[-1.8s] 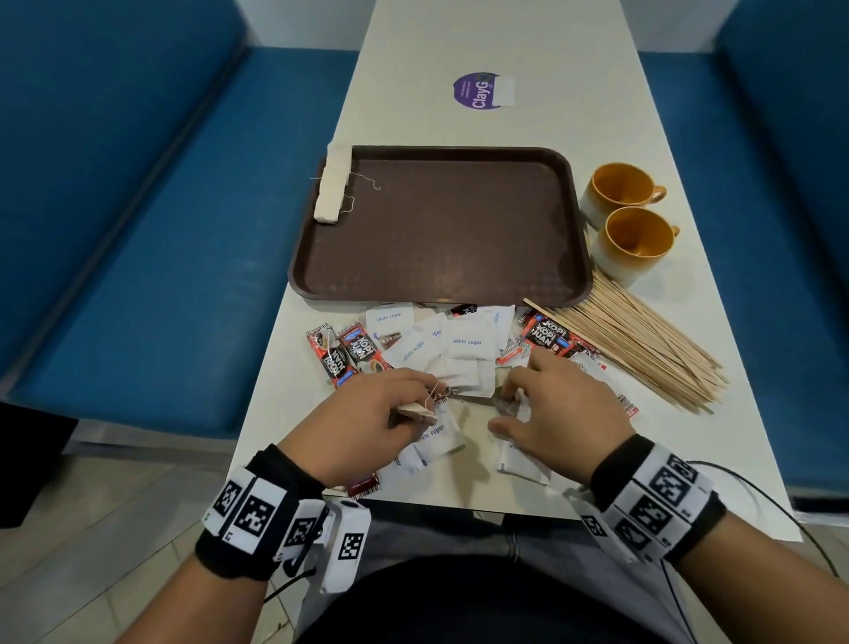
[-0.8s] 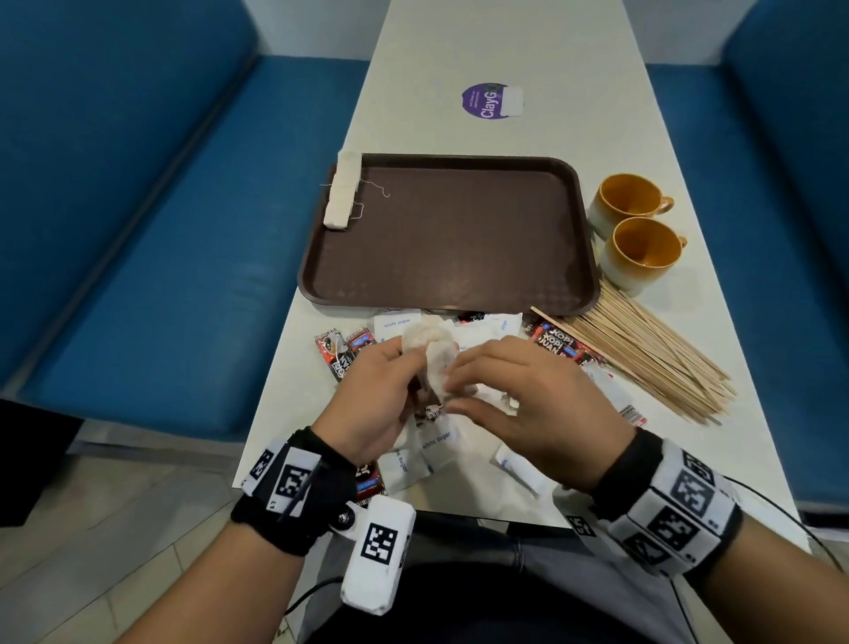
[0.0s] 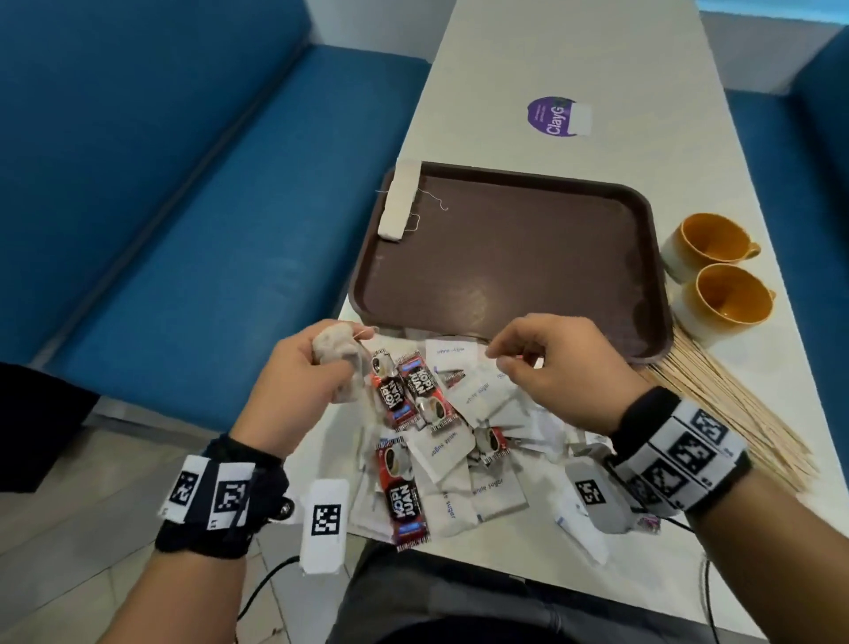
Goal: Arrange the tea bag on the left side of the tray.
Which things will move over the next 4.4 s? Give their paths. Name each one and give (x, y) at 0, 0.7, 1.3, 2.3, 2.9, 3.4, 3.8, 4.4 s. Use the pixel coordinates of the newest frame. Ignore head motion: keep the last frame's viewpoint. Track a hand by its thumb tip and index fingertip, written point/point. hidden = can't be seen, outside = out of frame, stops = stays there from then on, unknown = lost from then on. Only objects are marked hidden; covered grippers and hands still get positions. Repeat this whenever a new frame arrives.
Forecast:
bunch of tea bags: (337, 347) (360, 417) hidden (422, 472) (395, 477) (393, 484) (393, 397) (388, 325)
tea bag: hidden hidden hidden hidden hidden (504, 371) (490, 370) (427, 326)
red Kopi Juan coffee sachet: (401, 494) (401, 494) (401, 494) (401, 494) (415, 509) (437, 483) (403, 492) (403, 492)
white sugar packet: (440, 446) (440, 446) (440, 446) (449, 417) (434, 415) stops
left hand: (350, 371)/(373, 338) (351, 429)/(405, 377) (387, 422)/(455, 398) (407, 472)/(452, 463) (378, 471)/(430, 465) (376, 492)/(438, 487) (393, 413)/(410, 396) (402, 344)/(424, 328)
right hand: (500, 357)/(490, 356) (509, 425)/(484, 402) (496, 403)/(480, 399) (491, 414)/(475, 421) (475, 411)/(479, 418) (520, 364)/(520, 364) (495, 361)/(500, 358) (428, 306)/(424, 311)

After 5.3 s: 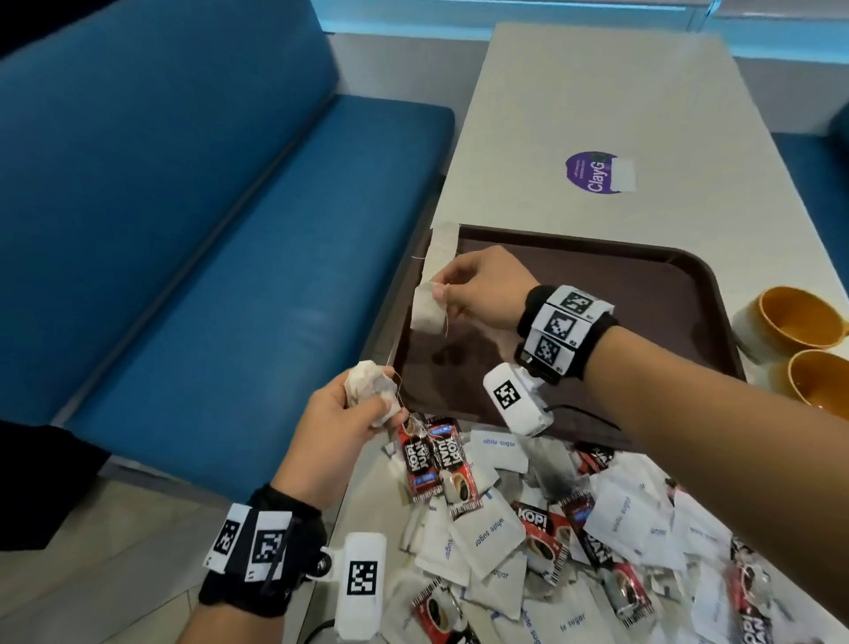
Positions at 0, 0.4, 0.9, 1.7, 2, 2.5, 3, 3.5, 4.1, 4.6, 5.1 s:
bunch of tea bags: (371, 388) (374, 384) (369, 386) (392, 369) (384, 366) (381, 371) (369, 368) (363, 370) (364, 372) (370, 360) (365, 363)
tea bag: hidden hidden hidden hidden (425, 357) (428, 366) (424, 341) (423, 333) stops
left hand: (384, 402)/(394, 377) (385, 400)/(398, 376) (380, 402)/(394, 378) (405, 385)/(414, 364) (420, 372)/(424, 367) (417, 374)/(420, 373) (393, 376)/(396, 367) (376, 387)/(382, 368) (382, 385)/(384, 369) (382, 382)/(383, 350) (391, 368)/(396, 363)
right hand: (436, 292)/(437, 296) (438, 287)/(439, 288) (439, 293)/(441, 295) (403, 340)/(408, 331) (418, 344)/(416, 328) (431, 337)/(434, 341) (427, 317)/(435, 321) (431, 317)/(438, 317) (433, 315)/(442, 310) (425, 311)/(426, 300) (410, 344)/(417, 341)

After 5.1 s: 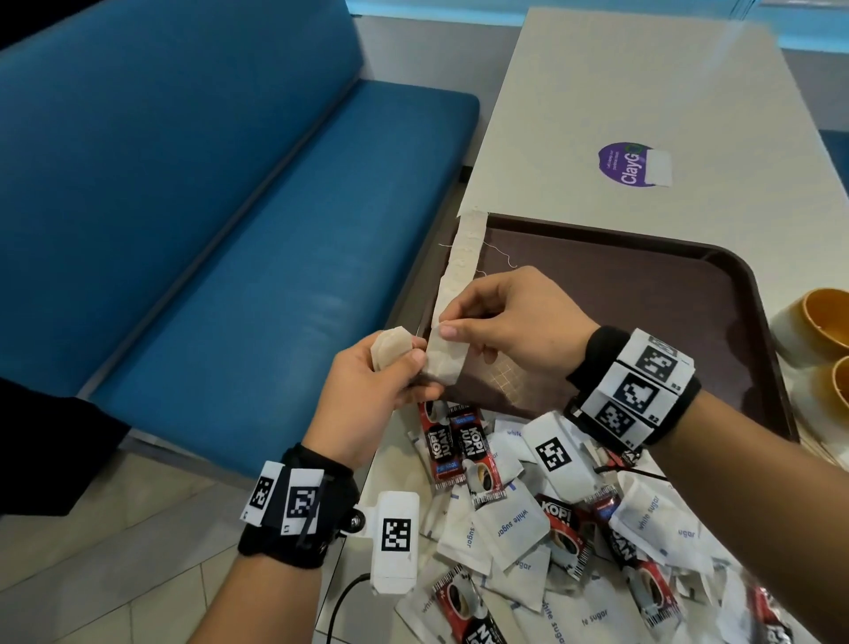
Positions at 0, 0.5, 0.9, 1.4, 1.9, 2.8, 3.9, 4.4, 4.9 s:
bunch of tea bags: (391, 348) (396, 350) (381, 349) (378, 353) (376, 351) (413, 357) (373, 360) (386, 352) (403, 359)
tea bag: (446, 356) (441, 333) (465, 298) (445, 336) (443, 333) hidden hidden hidden hidden
left hand: (418, 353)/(422, 349) (439, 359)/(431, 348) (406, 362)/(407, 348) (400, 364)/(402, 350) (391, 374)/(398, 348) (433, 365)/(449, 354) (379, 384)/(386, 358) (402, 370)/(396, 343) (431, 373)/(434, 353)
right hand: (440, 330)/(446, 327) (453, 318)/(454, 311) (469, 292)/(474, 295) (453, 316)/(455, 318) (454, 315)/(459, 314) (447, 336)/(445, 334) (445, 330)/(451, 332) (450, 318)/(455, 313) (428, 341)/(429, 331)

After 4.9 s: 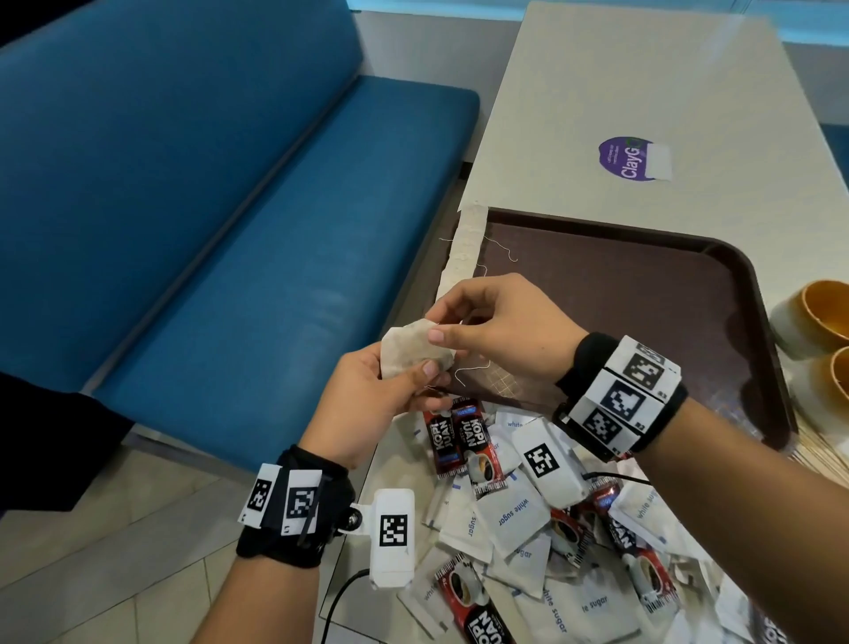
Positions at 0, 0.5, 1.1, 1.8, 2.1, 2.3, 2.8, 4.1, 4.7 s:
tea bag: (427, 343) (440, 343) (443, 356) stops
tea bag: hidden (359, 342) (385, 346) (446, 331) (491, 287) (508, 240) (499, 229) (512, 231) (512, 231)
red Kopi Juan coffee sachet: (471, 605) (471, 605) (471, 605) (471, 605) (471, 605) (471, 605) (471, 605) (471, 605) (491, 641)
left hand: (432, 364)/(436, 345) (359, 354)/(363, 342) (381, 352)/(385, 351) (442, 345)/(428, 331) (461, 402)/(457, 367) (489, 425)/(469, 349) (490, 406)/(460, 338) (531, 537)/(541, 491) outside/(579, 595)
right hand: (430, 333)/(431, 323) (446, 323)/(446, 332) (451, 333)/(455, 339) (449, 306)/(451, 311) (497, 271)/(499, 276) (520, 224)/(520, 227) (506, 206)/(508, 207) (646, 320)/(636, 318) (753, 622)/(748, 572)

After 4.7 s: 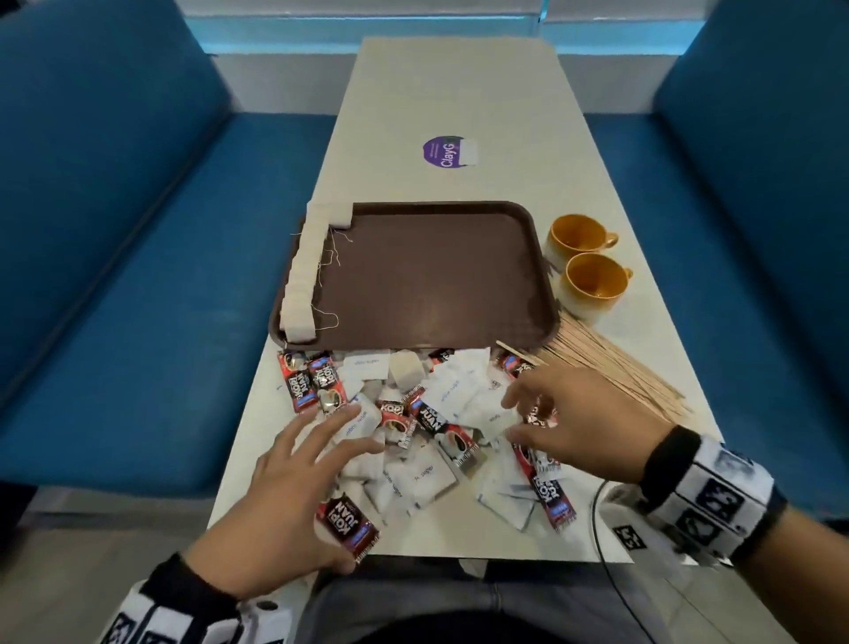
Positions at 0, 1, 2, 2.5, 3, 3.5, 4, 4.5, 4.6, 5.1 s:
small bunch of tea bags: hidden hidden (397, 440) (384, 414) (418, 383) (342, 340) (333, 418) (343, 380) (348, 377) (296, 401)
tea bag: (407, 369) (407, 369) (407, 369) (407, 369) (407, 369) (407, 369) (401, 370) (369, 397) (367, 394) hidden
red Kopi Juan coffee sachet: (348, 523) (352, 490) (315, 506) stops
left hand: (356, 578)/(387, 453) (352, 498)/(388, 470) (365, 485)/(365, 418) (391, 447)/(375, 407) (403, 390)/(401, 388) (317, 329)/(319, 328) (334, 391)/(338, 405) (337, 375)/(349, 373) (338, 375)/(355, 375) (289, 386)/(296, 396)
right hand: (500, 434)/(500, 406) (448, 465)/(427, 427) (413, 433)/(415, 430) (397, 416)/(399, 414) (426, 387)/(431, 391) (418, 368)/(412, 365) (403, 377)/(390, 335) (367, 383)/(375, 385) (364, 385)/(373, 380) (369, 381)/(371, 373)

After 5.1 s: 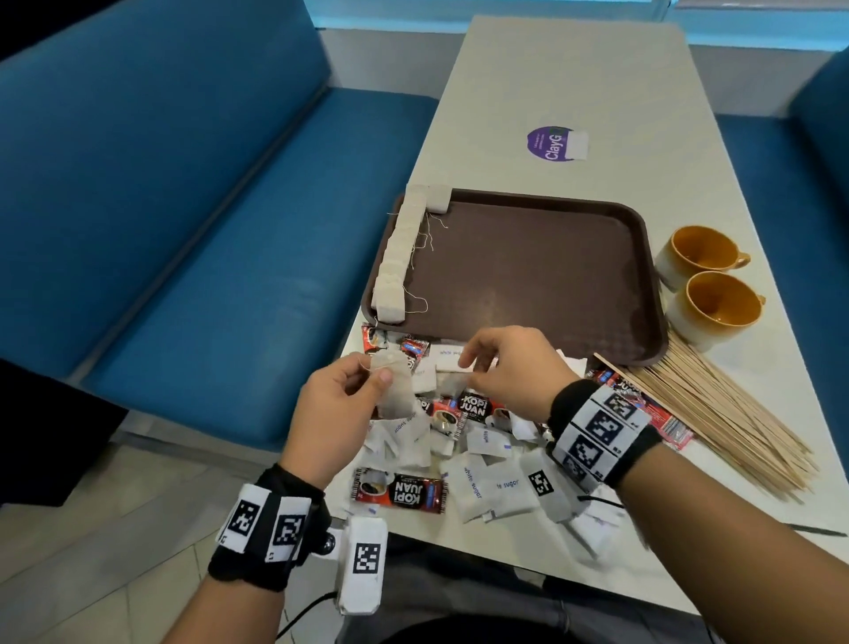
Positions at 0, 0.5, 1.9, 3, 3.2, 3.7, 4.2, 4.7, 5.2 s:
small bunch of tea bags: (391, 382) (411, 421) (436, 390) (433, 390) (421, 381) (413, 381) (455, 375) (462, 381) (455, 404)
tea bag: hidden hidden hidden hidden hidden (486, 370) (473, 397) hidden hidden
left hand: (386, 366)/(391, 377) (401, 413)/(421, 378) (441, 380)/(446, 374) (436, 393)/(440, 398) (424, 383)/(419, 401) (415, 384)/(420, 393) (456, 372)/(472, 368) (474, 379)/(479, 373) (454, 408)/(452, 414)
right hand: (460, 374)/(463, 366) (464, 381)/(464, 390) (457, 373)/(461, 375) (468, 383)/(489, 364) (484, 384)/(488, 380) (498, 380)/(481, 358) (467, 411)/(475, 358) (464, 417)/(477, 360) (483, 358)/(470, 351)

